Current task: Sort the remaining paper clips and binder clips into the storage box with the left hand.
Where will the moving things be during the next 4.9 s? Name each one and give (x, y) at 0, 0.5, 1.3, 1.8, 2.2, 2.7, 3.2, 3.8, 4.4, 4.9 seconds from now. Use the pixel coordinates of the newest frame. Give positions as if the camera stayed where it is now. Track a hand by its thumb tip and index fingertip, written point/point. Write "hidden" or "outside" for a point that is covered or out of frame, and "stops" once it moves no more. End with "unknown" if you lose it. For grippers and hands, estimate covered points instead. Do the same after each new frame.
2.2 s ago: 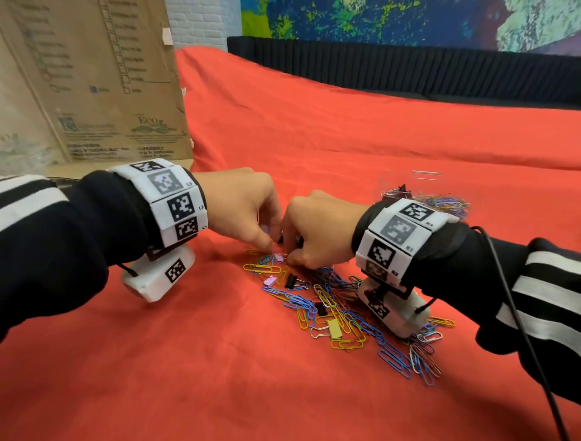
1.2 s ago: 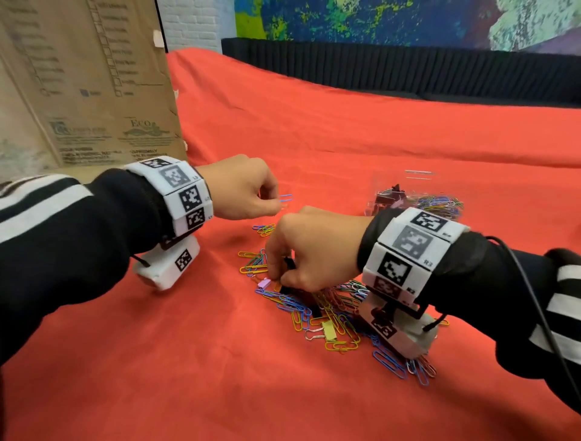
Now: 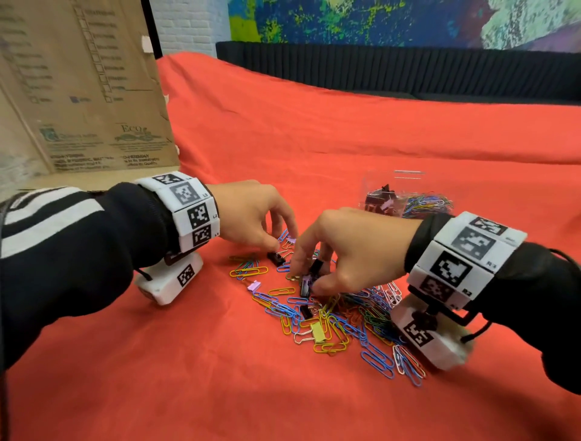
black binder clip: (306, 312) (306, 312) (306, 312) (306, 312) (306, 312) (306, 312) (306, 312) (306, 312) (306, 312) (297, 289)
black binder clip: (315, 267) (321, 270) (377, 211) (387, 180) hidden hidden hidden hidden hidden hidden
black binder clip: (276, 259) hidden hidden hidden (270, 253) (306, 208) (385, 181) (391, 191) stops
pink binder clip: (290, 241) (290, 244) (278, 249) (270, 252) (268, 234) hidden hidden hidden hidden hidden
pink binder clip: (254, 286) (254, 286) (254, 286) (254, 286) (254, 286) (254, 286) (254, 286) (254, 286) (268, 277) hidden
left hand: (282, 248)/(299, 239) (296, 263)/(296, 244) (279, 251)/(294, 245) (280, 271)/(285, 258) (275, 243)/(286, 248) (307, 194)/(318, 197) (392, 167)/(393, 165) (303, 246)/(301, 242) (274, 267)/(292, 269) (318, 319)/(313, 295)
right hand: (307, 288)/(289, 277) (320, 276)/(319, 266) (384, 221)/(381, 217) (406, 183)/(395, 184) (402, 175)/(384, 177) (403, 166)/(395, 163) (447, 201)/(442, 203) (394, 265)/(385, 266) (347, 277)/(345, 277) (315, 335)/(313, 315)

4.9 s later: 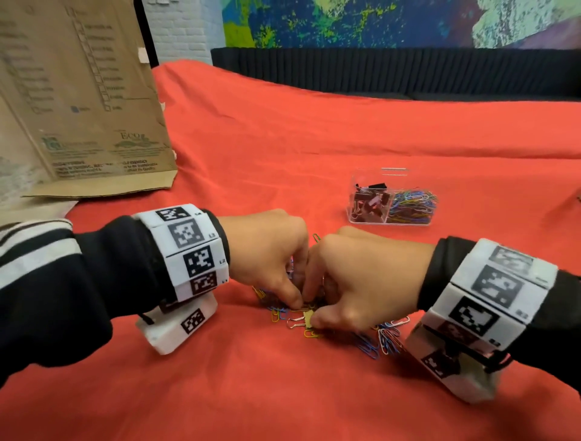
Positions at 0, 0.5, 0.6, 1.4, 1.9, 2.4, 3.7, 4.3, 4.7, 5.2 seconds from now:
yellow binder clip: (309, 319) (309, 319) (319, 323) (421, 183) (385, 170) hidden hidden hidden hidden hidden
black binder clip: (288, 279) (281, 258) (279, 254) (352, 177) hidden hidden hidden hidden hidden hidden
bunch of colored paper clips: hidden hidden hidden hidden hidden (369, 294) (426, 163) hidden hidden hidden
bunch of yellow and blue paper clips: hidden (245, 261) (245, 261) (245, 261) (245, 261) (245, 261) (315, 229) (420, 170) hidden hidden
left hand: (308, 306)/(305, 285) (290, 245)/(288, 251) (293, 248)/(296, 251) (355, 165)/(368, 165) (354, 166)/(368, 159) (267, 229)/(257, 218) (323, 243)/(325, 234) (420, 162)/(422, 157) (410, 168)/(430, 165) (246, 195)/(253, 199)
right hand: (305, 319)/(304, 302) (331, 295)/(327, 287) (316, 328)/(308, 308) (422, 188)/(422, 184) (387, 170)/(384, 168) (392, 223)/(380, 220) (428, 162)/(421, 155) (468, 182)/(453, 177) (484, 204)/(470, 202) (346, 239)/(328, 244)

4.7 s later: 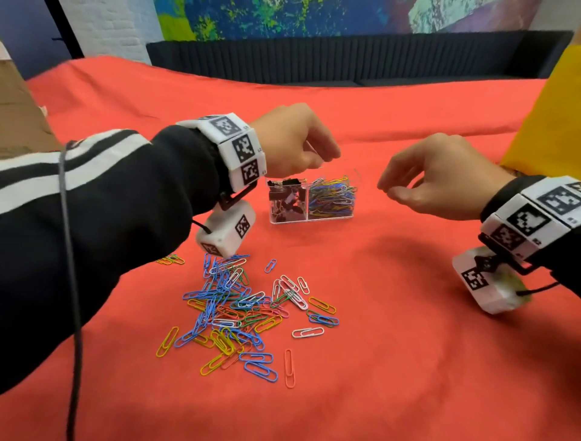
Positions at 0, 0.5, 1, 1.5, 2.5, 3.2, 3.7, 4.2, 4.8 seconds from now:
bunch of colored paper clips: (170, 260) (170, 260) (187, 265) (250, 257) hidden hidden hidden hidden hidden
bunch of green and blue paper clips: hidden hidden hidden hidden (258, 274) (258, 274) (258, 274) (280, 288) (334, 168)
left hand: (319, 161)/(339, 156) (147, 208)/(159, 211) (174, 215)/(187, 217) (183, 226)/(187, 225) (188, 225)/(183, 225) stops
right hand: (394, 192)/(379, 191) (247, 249)/(229, 257) (214, 265)/(168, 275) (248, 260)/(234, 258) (344, 153)/(325, 161) (349, 160)/(318, 176) (292, 241)/(262, 243) (268, 282)/(254, 289) (339, 165)/(327, 164)

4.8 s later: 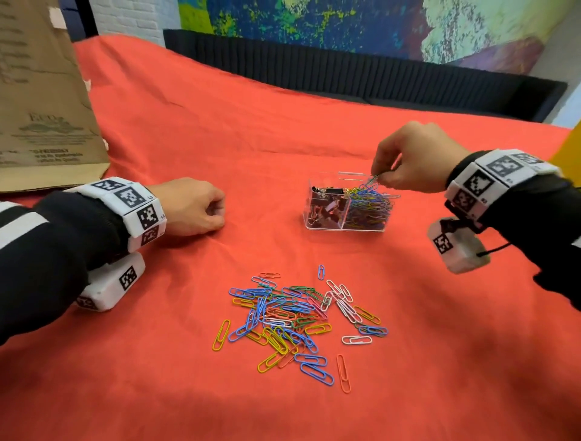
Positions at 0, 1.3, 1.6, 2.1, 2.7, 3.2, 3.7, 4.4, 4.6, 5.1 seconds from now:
bunch of white paper clips: (341, 300) (341, 300) (346, 303) (392, 224) hidden hidden hidden hidden hidden hidden
bunch of colored paper clips: hidden hidden hidden (362, 299) (362, 299) (362, 299) (357, 295) (376, 175) hidden hidden
right hand: (383, 180)/(373, 178) (344, 297)/(321, 285) (349, 313)/(322, 303) (395, 221)/(378, 224) (392, 171)/(383, 174) (374, 275)/(344, 273) (366, 296)/(350, 303) (382, 180)/(371, 178) (386, 183)/(374, 178) (385, 191)/(351, 193)

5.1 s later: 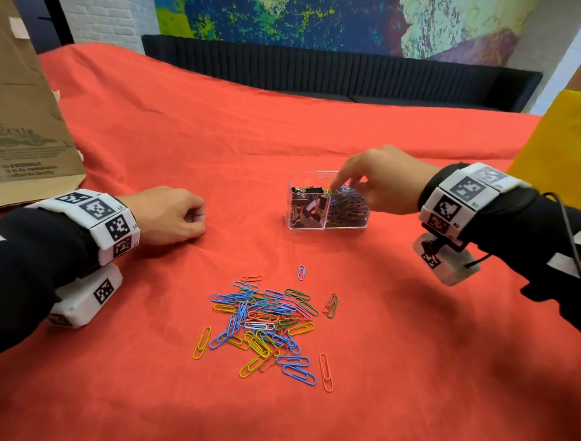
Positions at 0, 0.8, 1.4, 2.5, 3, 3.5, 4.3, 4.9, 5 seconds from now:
bunch of colored paper clips: (277, 327) (277, 327) (285, 309) (353, 177) (344, 189) hidden hidden hidden hidden
right hand: (365, 188)/(332, 191) (361, 184)/(332, 183) (273, 341)/(253, 307) (356, 178)/(350, 174) (346, 186)/(337, 187) (364, 184)/(330, 192) (350, 181)/(325, 184) (233, 360)/(209, 310) (239, 341)/(214, 325)

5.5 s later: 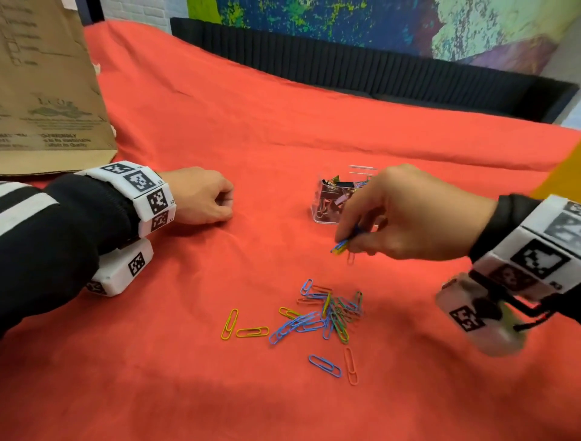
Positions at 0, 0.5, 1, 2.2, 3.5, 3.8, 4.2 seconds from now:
bunch of colored paper clips: (347, 244) (385, 172) (370, 184) hidden hidden hidden hidden
bunch of colored paper clips: (322, 300) (322, 300) (322, 300) (325, 301) (386, 185) hidden hidden
right hand: (350, 249)/(339, 244) (392, 175)/(379, 171) (392, 183)/(371, 186) (341, 329)/(289, 300) (401, 171)/(376, 177) (363, 259)/(327, 253) (360, 305)/(332, 315)

